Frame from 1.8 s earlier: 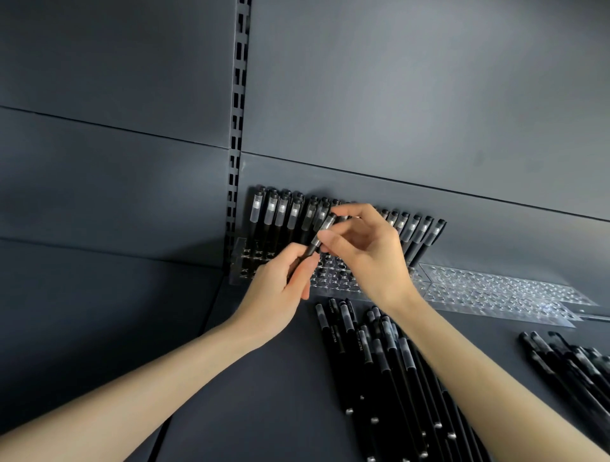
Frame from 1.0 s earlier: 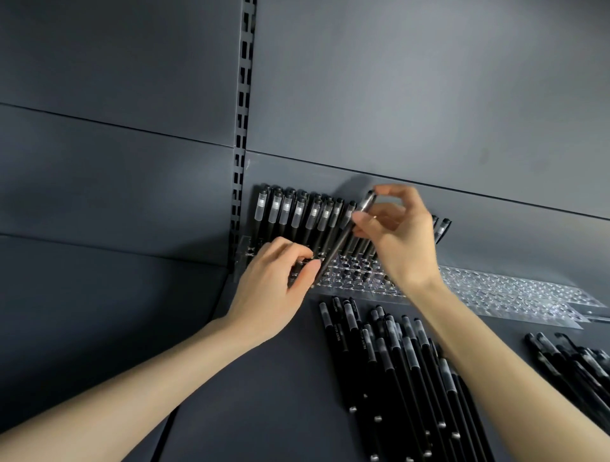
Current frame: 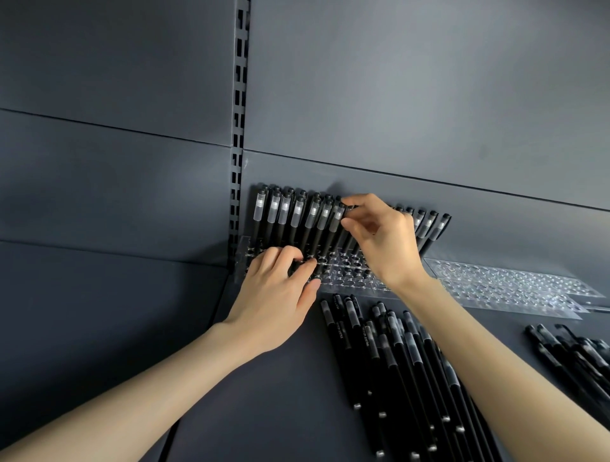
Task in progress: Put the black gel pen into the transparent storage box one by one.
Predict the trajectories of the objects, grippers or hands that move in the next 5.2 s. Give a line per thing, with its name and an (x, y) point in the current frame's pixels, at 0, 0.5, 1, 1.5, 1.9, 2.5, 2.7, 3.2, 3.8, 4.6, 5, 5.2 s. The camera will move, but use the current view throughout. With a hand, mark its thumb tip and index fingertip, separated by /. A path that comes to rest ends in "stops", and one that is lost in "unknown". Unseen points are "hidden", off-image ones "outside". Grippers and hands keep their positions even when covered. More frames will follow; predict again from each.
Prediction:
black gel pen: hidden hidden hidden (317, 361) (378, 279) (376, 215) (366, 213) (346, 231) (351, 233) (337, 234) stops
black gel pen: hidden hidden hidden (313, 382) (347, 338) (304, 243) (307, 243) (299, 241) (306, 244) (361, 249) (376, 221) (362, 231)
left hand: (313, 279)/(304, 267) (342, 286)/(331, 284) (385, 349)/(339, 308) (354, 328)/(345, 346) (392, 297)/(397, 293) (316, 223)/(321, 211) (322, 225)/(323, 204) (313, 229)/(321, 229) (321, 232)/(325, 245) (340, 262)/(344, 264) (334, 285)/(328, 268) (335, 285)/(327, 269)
right hand: (346, 219)/(342, 199) (376, 254)/(371, 252) (398, 336)/(383, 306) (404, 335)/(388, 303) (407, 265)/(413, 254) (387, 198)/(409, 179) (372, 197)/(395, 171) (359, 214)/(363, 198) (357, 220)/(360, 202) (377, 226)/(387, 203) (391, 198)/(401, 183) (376, 211)/(377, 192)

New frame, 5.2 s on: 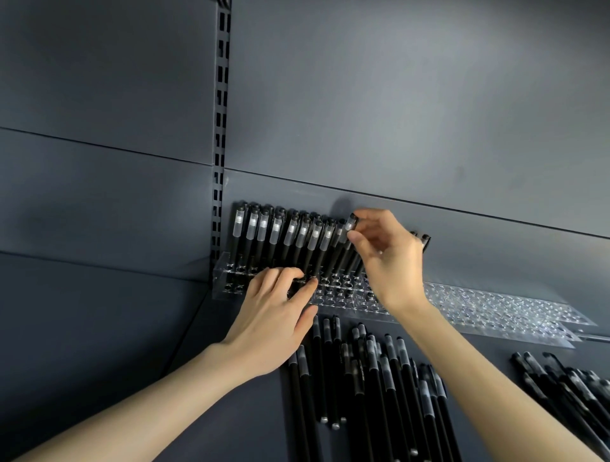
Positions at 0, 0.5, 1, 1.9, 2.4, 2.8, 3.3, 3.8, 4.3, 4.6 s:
black gel pen: (338, 251) (333, 256) (323, 258) (323, 258) hidden hidden hidden hidden hidden hidden
black gel pen: (308, 408) (308, 408) (308, 408) (302, 362) (375, 266) (368, 248) (351, 255) (360, 265) (345, 258) (345, 258)
black gel pen: (296, 408) (296, 408) (296, 408) (292, 370) (295, 289) (301, 274) (303, 272) (312, 283) (335, 302) (382, 251)
left hand: (310, 304)/(306, 287) (311, 304)/(305, 285) (334, 349)/(298, 322) (334, 335)/(329, 348) (316, 253)/(326, 266) (309, 261)/(324, 257) (311, 267)/(322, 278) (321, 276)/(324, 298) (340, 291)/(359, 291) (330, 294)/(327, 278)
right hand: (352, 231)/(352, 212) (349, 244)/(344, 222) (348, 337)/(344, 315) (349, 344)/(346, 316) (395, 229)/(412, 216) (379, 215)/(391, 208) (359, 232)/(362, 218) (363, 243)/(361, 230) (350, 270)/(358, 246) (390, 227)/(406, 208)

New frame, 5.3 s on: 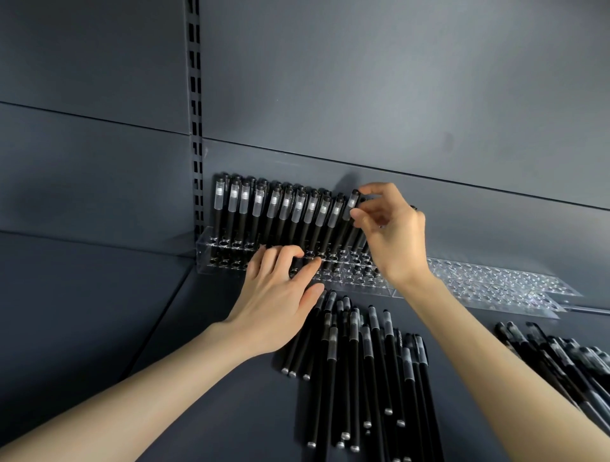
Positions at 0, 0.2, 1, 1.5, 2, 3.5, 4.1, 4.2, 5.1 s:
black gel pen: (342, 230) (340, 229) (328, 228) hidden hidden hidden hidden hidden hidden
black gel pen: hidden hidden hidden (286, 355) (323, 320) (354, 229) (360, 230) (362, 230) (341, 230)
black gel pen: hidden hidden hidden (288, 338) (318, 307) (299, 268) (303, 271) (306, 271) (390, 212)
left hand: (316, 282)/(310, 263) (318, 282)/(310, 263) (346, 331)/(310, 295) (315, 327)/(301, 319) (342, 291)/(353, 296) (308, 259)/(317, 259) (308, 262)/(319, 261) (309, 265)/(321, 259) (319, 286)/(310, 257)
right hand: (355, 208)/(357, 190) (353, 210)/(354, 194) (347, 285)/(344, 277) (342, 311)/(335, 306) (356, 282)/(362, 263) (366, 209)/(368, 193) (367, 218)/(367, 199) (369, 216)/(371, 206) (410, 190)/(424, 171)

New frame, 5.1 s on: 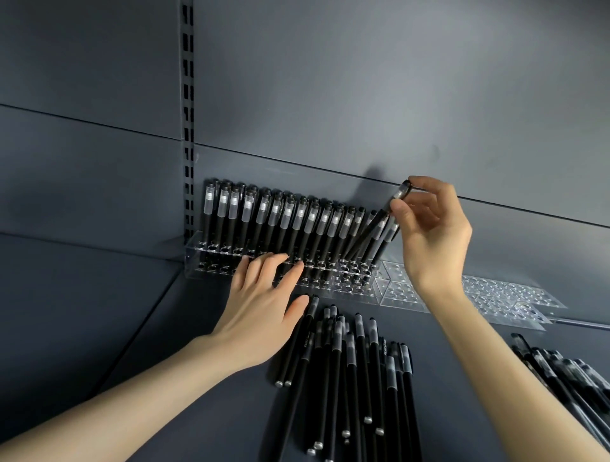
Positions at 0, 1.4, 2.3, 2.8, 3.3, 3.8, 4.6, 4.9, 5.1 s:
black gel pen: (376, 221) (350, 245) (350, 245) hidden hidden hidden hidden hidden hidden
black gel pen: hidden hidden (289, 322) (355, 272) (389, 231) (366, 246) hidden hidden hidden
black gel pen: hidden hidden (276, 327) (285, 293) (294, 289) (295, 287) (373, 295) (398, 289) (410, 252)
left hand: (304, 293)/(298, 263) (325, 331)/(303, 292) (307, 300)/(302, 325) (309, 280)/(316, 295) (311, 280)/(316, 296) (308, 278)/(320, 286) (385, 285)/(397, 294) (411, 292)/(412, 299) (377, 280)/(371, 267)
right hand: (396, 199)/(409, 181) (327, 312)/(325, 297) (325, 307)/(323, 290) (382, 252)/(392, 237) (402, 217)/(418, 196) (373, 229)/(375, 213) (397, 257)/(402, 242) (406, 256)/(413, 235) (422, 222)/(436, 202)

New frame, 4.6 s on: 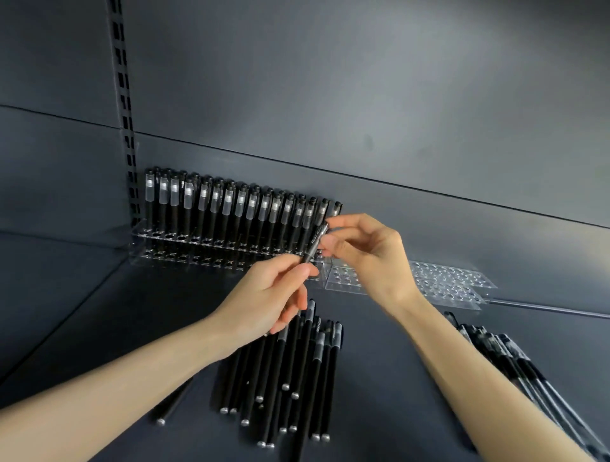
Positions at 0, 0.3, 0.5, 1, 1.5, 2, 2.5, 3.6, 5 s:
black gel pen: (298, 273) (325, 268) (339, 234) (328, 221) (315, 234) (316, 234) hidden hidden hidden
black gel pen: hidden hidden hidden hidden hidden hidden (235, 353) (334, 229) (328, 233)
black gel pen: hidden hidden hidden hidden hidden hidden (224, 343) (237, 275) (261, 267)
left hand: (309, 263)/(322, 272) (336, 270)/(338, 277) (311, 261)/(309, 250) (305, 274)/(294, 265) (303, 274)/(292, 267) (290, 292)/(276, 267) (257, 339)/(238, 303) (264, 230)/(274, 243) (277, 244)/(286, 248)
right hand: (321, 237)/(326, 224) (333, 237)/(340, 218) (351, 205)/(360, 186) (336, 198)/(342, 185) (328, 213)/(325, 198) (326, 235)/(321, 233) (262, 310)/(268, 293) (352, 208)/(366, 191) (339, 222)/(340, 207)

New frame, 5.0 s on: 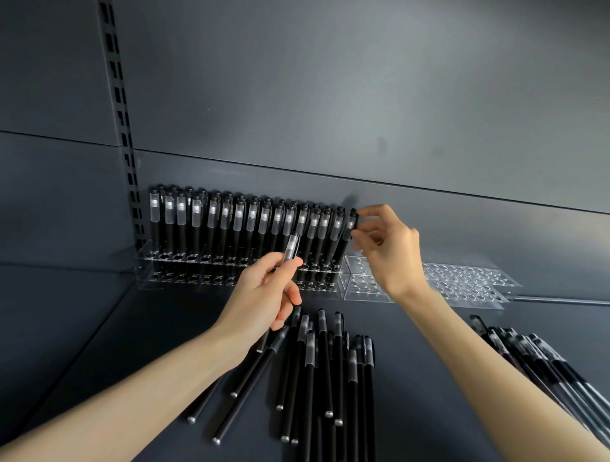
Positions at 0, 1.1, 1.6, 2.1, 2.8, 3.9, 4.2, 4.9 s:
black gel pen: (280, 286) (167, 219) (134, 212) (137, 226) (147, 230) hidden hidden hidden
black gel pen: hidden hidden hidden hidden hidden (254, 359) (257, 359) (232, 282)
bunch of black gel pens: hidden hidden hidden hidden hidden (227, 376) (243, 372) (181, 330)
left hand: (296, 260)/(305, 263) (141, 264)/(141, 244) (151, 256)/(151, 241) (148, 255)/(150, 241) (144, 258)/(146, 238) (266, 356)/(244, 342) (265, 355)/(242, 366) (221, 298)/(244, 310)
right hand: (355, 230)/(356, 215) (182, 188)/(184, 171) (148, 181)/(146, 165) (150, 200)/(145, 183) (152, 213)/(153, 194) (285, 343)/(285, 321) (285, 343)/(286, 322) (242, 242)/(244, 252)

